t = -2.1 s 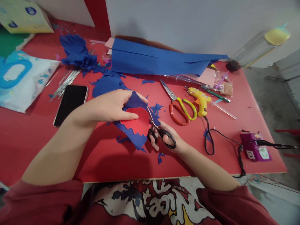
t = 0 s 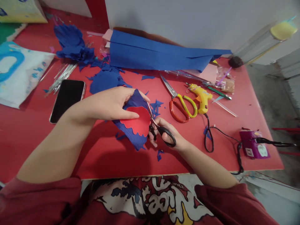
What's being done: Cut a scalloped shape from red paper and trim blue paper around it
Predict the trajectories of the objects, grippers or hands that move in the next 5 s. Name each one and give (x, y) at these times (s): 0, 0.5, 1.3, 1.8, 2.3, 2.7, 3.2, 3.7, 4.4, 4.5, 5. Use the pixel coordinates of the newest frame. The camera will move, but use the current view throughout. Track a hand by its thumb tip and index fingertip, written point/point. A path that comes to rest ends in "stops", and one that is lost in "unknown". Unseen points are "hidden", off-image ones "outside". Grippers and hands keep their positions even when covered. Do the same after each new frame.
black-handled scissors: (157, 128) (156, 129) (163, 118) (168, 120) (168, 120) (166, 120) (182, 110) (182, 110) (168, 115) (169, 115) (160, 125)
red scalloped template with blue paper: (136, 121) (135, 120) (134, 109) (144, 132) (144, 133) (146, 128) (158, 113) (157, 114) (141, 97) (138, 94) (139, 95)
left hand: (139, 115)/(151, 104) (138, 115)/(150, 104) (135, 106)/(142, 89) (145, 126)/(159, 103) (144, 127)/(157, 102) (147, 125)/(157, 104) (159, 112)/(155, 110) (159, 111)/(154, 111) (141, 92)/(134, 95) (139, 90)/(133, 91) (139, 88)/(133, 90)
right hand: (163, 136)/(157, 130) (160, 137)/(158, 130) (166, 124)/(162, 121) (158, 126)/(169, 121) (156, 127)/(170, 121) (154, 127)/(169, 118) (167, 115)/(183, 111) (168, 116)/(182, 112) (159, 122)/(170, 116) (161, 122)/(169, 117) (164, 130)/(160, 129)

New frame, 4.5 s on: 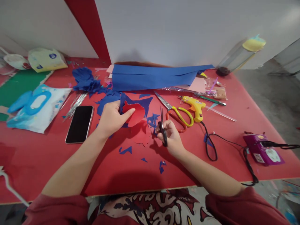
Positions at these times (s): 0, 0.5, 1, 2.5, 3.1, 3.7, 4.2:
black-handled scissors: (163, 128) (154, 137) (156, 133) stops
red scalloped template with blue paper: (135, 113) (135, 114) (142, 118) (145, 120) stops
left hand: (135, 110)/(130, 111) (134, 109)/(130, 111) (141, 114)/(137, 117) (143, 117)/(137, 122) (143, 116)/(137, 121) (143, 117)/(138, 120) (144, 117)/(141, 118)
right hand: (156, 135)/(164, 129) (156, 142)/(156, 141) (159, 137)/(157, 136) (160, 137)/(159, 136) (159, 138)/(158, 136) stops

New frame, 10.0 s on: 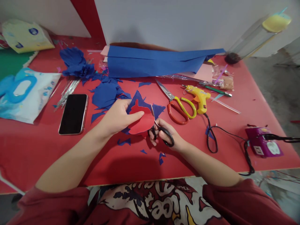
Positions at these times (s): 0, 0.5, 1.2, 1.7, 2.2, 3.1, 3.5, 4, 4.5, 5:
red scalloped template with blue paper: (141, 117) (141, 117) (141, 117) (140, 118) (139, 119) (138, 121) (139, 122) (139, 123) stops
left hand: (145, 112)/(145, 111) (145, 112)/(145, 111) (146, 111)/(146, 110) (145, 113)/(143, 113) (144, 114)/(143, 114) (144, 116)/(142, 116) (144, 118)/(147, 117) (145, 118)/(146, 118) (145, 119)/(147, 119) (146, 121)/(150, 120)

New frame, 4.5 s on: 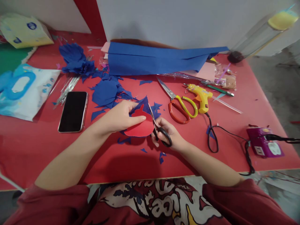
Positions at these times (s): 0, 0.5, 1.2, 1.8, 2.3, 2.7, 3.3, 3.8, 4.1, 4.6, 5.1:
black-handled scissors: (157, 129) (158, 129) (157, 129) (163, 123) (162, 123) (174, 114) (173, 114) (174, 114) (170, 113) (158, 125) (157, 128)
red scalloped template with blue paper: (141, 122) (141, 123) (137, 119) (145, 133) (147, 129) (155, 117) (153, 118) (154, 117) (149, 110) (140, 100) (139, 101)
left hand: (146, 118)/(148, 118) (147, 119)/(151, 118) (143, 113)/(140, 114) (152, 127)/(153, 113) (152, 124)/(153, 114) (156, 113)/(153, 112) (161, 121)/(162, 135) (157, 120)/(156, 132) (152, 114)/(150, 127) (143, 103)/(139, 122) (142, 103)/(140, 123)
right hand: (159, 134)/(158, 130) (158, 134)/(159, 130) (158, 134)/(158, 130) (152, 132)/(163, 122) (152, 131)/(164, 120) (161, 119)/(174, 117) (161, 119)/(174, 117) (163, 118)/(175, 117) (164, 114)/(171, 116) (157, 130)/(158, 125) (161, 136)/(157, 128)

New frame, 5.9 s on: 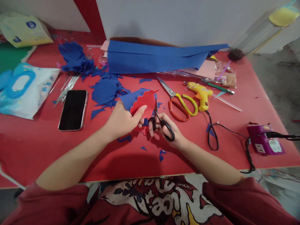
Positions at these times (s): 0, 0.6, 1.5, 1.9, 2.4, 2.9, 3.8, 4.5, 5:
black-handled scissors: (159, 121) (159, 121) (161, 120) (162, 119) (161, 120) (161, 120) (160, 120) (160, 120) (164, 116)
right hand: (164, 128)/(159, 124) (163, 126)/(159, 124) (165, 124)/(161, 124) (165, 124)/(161, 123) (165, 125)/(162, 124) (164, 126)/(162, 124) (163, 126)/(161, 124) (162, 126)/(161, 123) (168, 116)/(165, 118)

